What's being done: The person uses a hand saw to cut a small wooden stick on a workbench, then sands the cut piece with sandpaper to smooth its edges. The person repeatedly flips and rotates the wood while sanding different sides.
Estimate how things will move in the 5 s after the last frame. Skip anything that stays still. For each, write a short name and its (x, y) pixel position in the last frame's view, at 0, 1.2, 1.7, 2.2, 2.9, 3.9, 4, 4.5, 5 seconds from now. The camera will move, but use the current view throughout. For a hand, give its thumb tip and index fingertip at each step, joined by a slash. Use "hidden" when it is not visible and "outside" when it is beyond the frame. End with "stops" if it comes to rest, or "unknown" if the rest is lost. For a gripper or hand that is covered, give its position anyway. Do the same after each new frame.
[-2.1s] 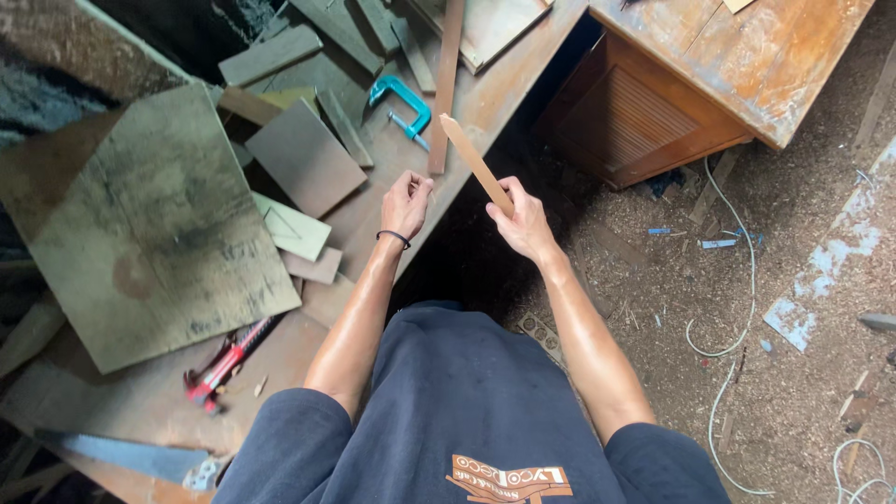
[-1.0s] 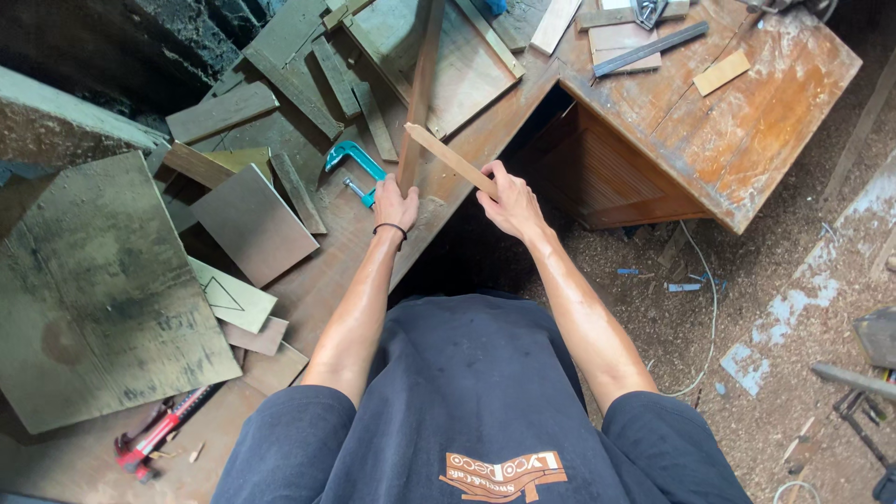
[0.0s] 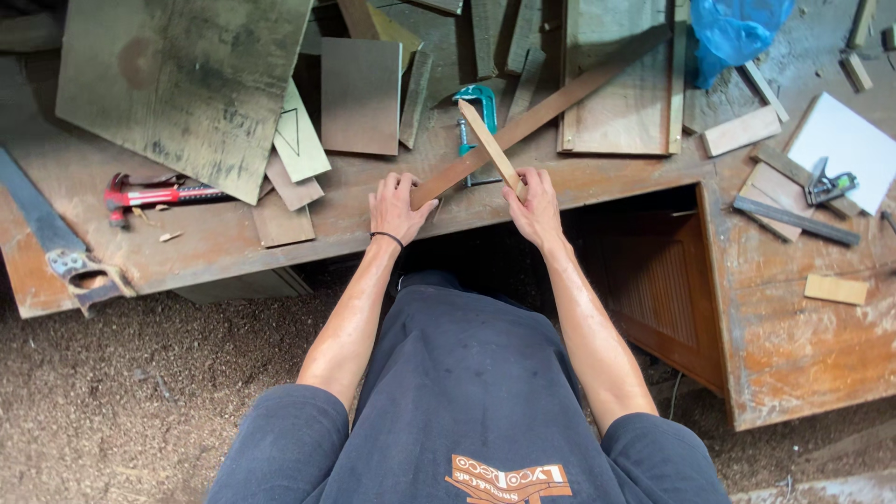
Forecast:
light pointed wooden stick: (494, 151) (508, 148) (521, 165) (463, 186) (401, 188) (376, 204) (371, 205) (366, 224) (367, 223)
long dark brown wooden strip: (546, 111) (539, 131) (532, 133) (550, 121) (456, 138) (420, 176) (417, 178) (388, 192) (388, 192)
left hand: (434, 204)/(417, 185) (468, 193)/(452, 170) (460, 195)/(445, 179) (424, 226)/(411, 201) (378, 235)/(379, 205) (369, 222)/(376, 205) (367, 226)/(376, 211) (348, 222)/(354, 199) (341, 216)/(356, 205)
right hand: (506, 190)/(517, 174) (513, 188)/(526, 172) (513, 180)/(520, 172) (467, 206)/(472, 193) (416, 219)/(424, 199) (391, 236)/(397, 216) (387, 237)/(393, 217) (398, 267)/(427, 240) (414, 272)/(422, 264)

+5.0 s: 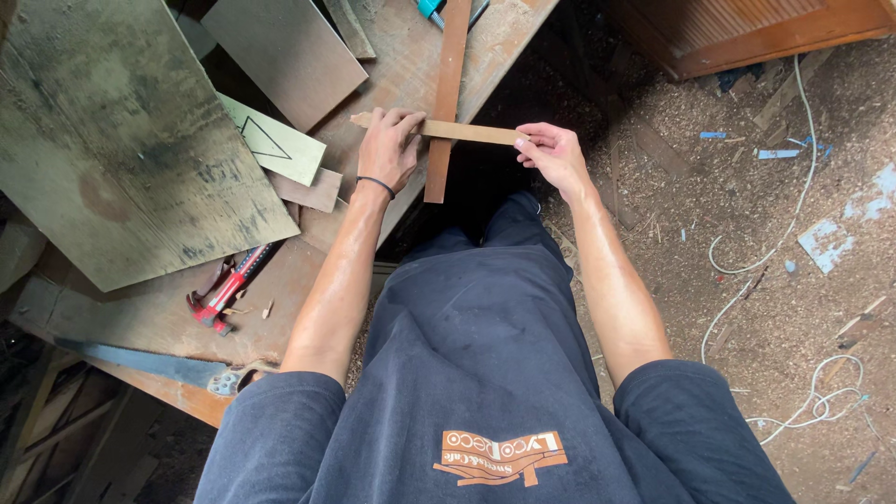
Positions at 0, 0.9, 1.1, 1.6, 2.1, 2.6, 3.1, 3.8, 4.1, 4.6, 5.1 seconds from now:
light pointed wooden stick: (442, 129) (441, 132) (443, 132) (435, 126) (421, 119) (445, 59) (490, 55) (508, 29) outside outside (516, 13)
long dark brown wooden strip: (454, 50) (454, 50) (454, 50) (454, 50) (446, 30) (435, 20) (433, 15) (392, 62) (413, 79) (412, 115) (395, 116)
left hand: (417, 140)/(423, 116) (416, 143)/(425, 118) (417, 141)/(424, 114) (418, 146)/(415, 138) (449, 174)/(420, 155) (429, 154)/(424, 153) (429, 148)/(422, 147) (388, 178)/(398, 204) (381, 230)/(399, 247) (374, 262)/(362, 271) (357, 267)/(350, 280)
right hand: (518, 139)/(517, 129) (515, 149)/(515, 136) (516, 144)/(515, 134) (495, 156)/(505, 112) (466, 143)/(457, 116) (475, 119)/(478, 96) (488, 102)/(499, 86) (469, 55)/(470, 59) (449, 51)/(448, 57) (454, 87)/(464, 86) (506, 32)/(530, 0)

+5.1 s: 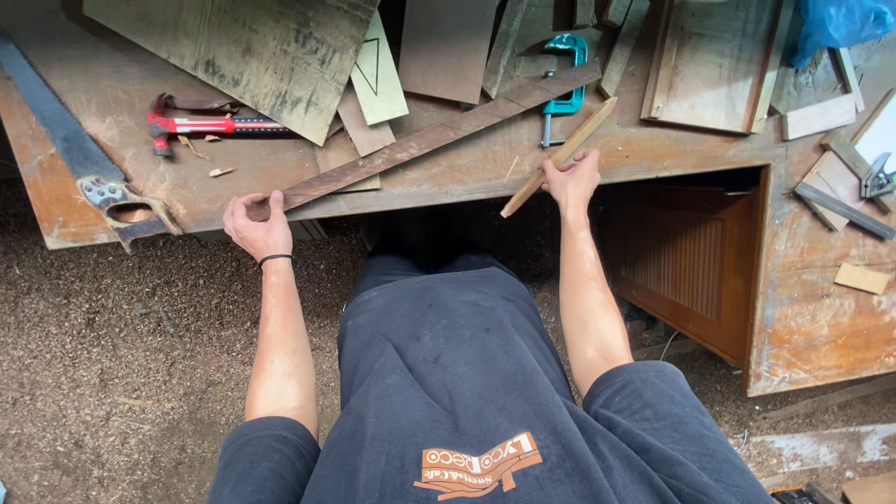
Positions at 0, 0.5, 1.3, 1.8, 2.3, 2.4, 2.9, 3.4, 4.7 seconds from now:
light pointed wooden stick: (560, 157) (484, 81) (210, 153) (231, 136) (222, 133) (216, 135) (203, 138) (186, 105) (298, 77)
long dark brown wooden strip: (434, 139) (449, 137) (531, 103) stops
rolled piece of sandpaper: (204, 106) (204, 106) (304, 47) (195, 81) (186, 87) (172, 27) (200, 59) (189, 20) (332, 3)
left hand: (278, 197)/(261, 201) (292, 173)/(273, 165) (208, 158)/(249, 145) (226, 132)/(263, 146) (206, 113)/(258, 158) (206, 123)/(259, 145) (194, 126)/(246, 144) (200, 103)/(232, 113) (311, 100)/(317, 98)
right hand: (543, 160)/(573, 158) (481, 123)/(514, 111) (319, 49)/(321, 38) (206, 93)/(194, 69) (170, 72)/(152, 42) (170, 47)/(155, 17) (180, 42)/(169, 25) (187, 26)/outside (329, 3)/outside

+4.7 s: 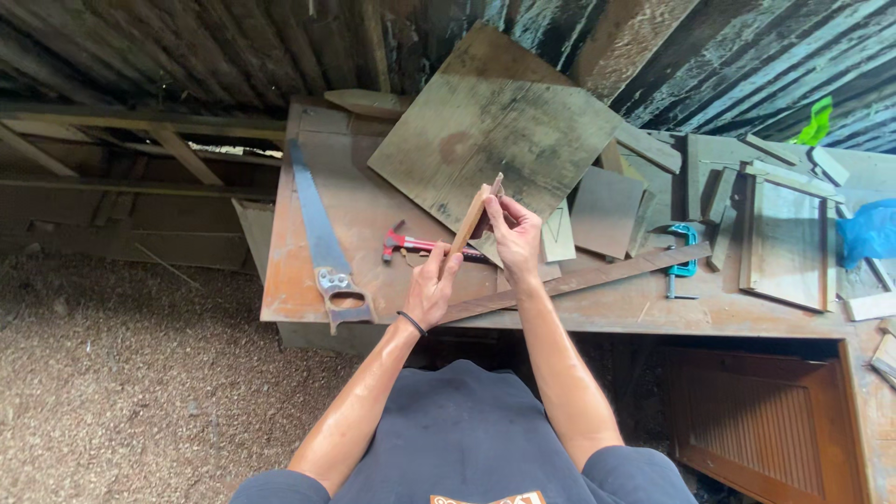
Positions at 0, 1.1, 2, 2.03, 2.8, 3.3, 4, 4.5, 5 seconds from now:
light pointed wooden stick: (459, 241) (519, 258) (509, 266) (509, 263) (499, 264) (498, 257) (490, 272) (470, 273) (433, 270)
rolled piece of sandpaper: (491, 200) (564, 165) (551, 182) (546, 188) (554, 181) (539, 214) (563, 173) (513, 212) (513, 189)
left hand: (458, 255)/(454, 253) (509, 247)/(528, 264) (498, 247)/(518, 274) (496, 246)/(517, 272) (508, 258)/(511, 261) (501, 256)/(504, 271) (483, 254)/(504, 283) (463, 251)/(481, 283) (429, 248)/(438, 282)
right hand: (488, 199)/(480, 194) (563, 164)/(560, 159) (559, 192)/(555, 174) (553, 199)/(548, 181) (563, 186)/(555, 171) (543, 217)/(533, 200) (571, 186)/(568, 165) (519, 217)/(512, 194) (504, 194)/(497, 189)

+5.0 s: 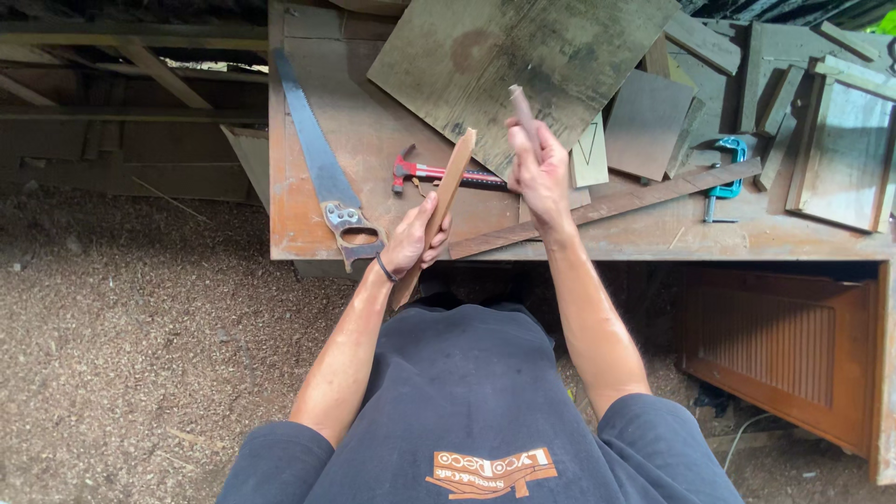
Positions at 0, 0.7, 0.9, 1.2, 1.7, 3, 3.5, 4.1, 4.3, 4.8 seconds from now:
light pointed wooden stick: (437, 216) (449, 209) (456, 205) (495, 195) (562, 183) (590, 169) (580, 165) (590, 162) stops
rolled piece of sandpaper: (526, 122) (527, 147) (555, 148) (596, 140) (653, 114) (633, 162) (605, 152) (723, 94) (691, 112) (653, 115)
left hand: (431, 192)/(443, 229) (444, 192)/(447, 231) (453, 183)/(457, 225) (496, 171)/(511, 203) (567, 163)/(576, 195) (588, 160)/(604, 170) (577, 164)/(577, 181) (582, 169)/(593, 153) (588, 163)/(598, 142) (592, 173)/(593, 165)
right hand: (515, 129)/(508, 122) (510, 147)/(504, 156) (540, 152)/(536, 154) (562, 165)/(588, 148) (664, 129)/(666, 94) (639, 169)/(642, 138) (613, 163)/(615, 125) (728, 107)/(732, 82) (697, 119)/(697, 90) (668, 126)/(666, 102)

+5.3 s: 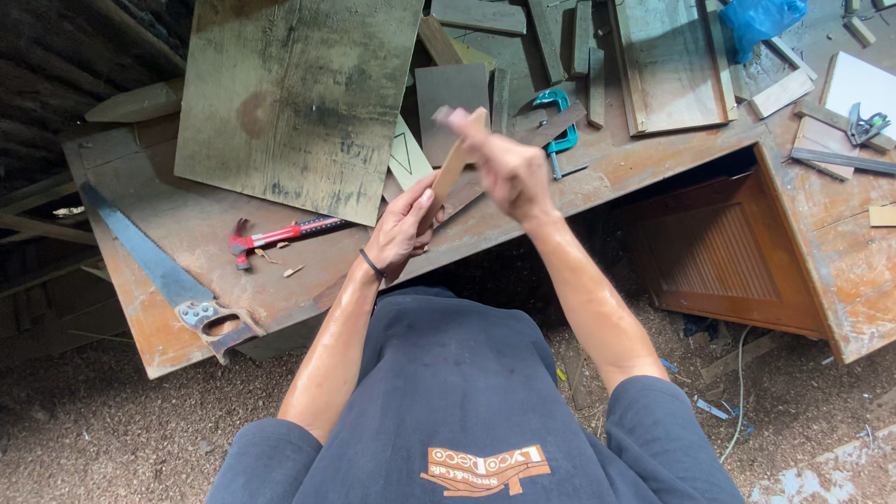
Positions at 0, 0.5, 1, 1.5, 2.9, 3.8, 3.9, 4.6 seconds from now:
light pointed wooden stick: (440, 190) (443, 191) (441, 188) (422, 172) (440, 168) (434, 163) stops
rolled piece of sandpaper: (455, 123) (447, 144) (478, 118) (502, 118) (472, 100) (448, 107) (462, 88) (463, 91)
left hand: (428, 196)/(444, 173) (430, 195)/(447, 180) (431, 194)/(448, 179) (414, 189)/(425, 173) (442, 206)/(434, 206) (435, 202)/(434, 203) (435, 203)/(434, 204) (431, 218)/(421, 216)
right hand: (470, 144)/(450, 116) (476, 162)/(454, 132) (485, 148)/(475, 115) (511, 122)/(505, 88) (483, 133)/(469, 99) (467, 147)/(441, 113) (473, 137)/(455, 95) (462, 138)/(445, 104)

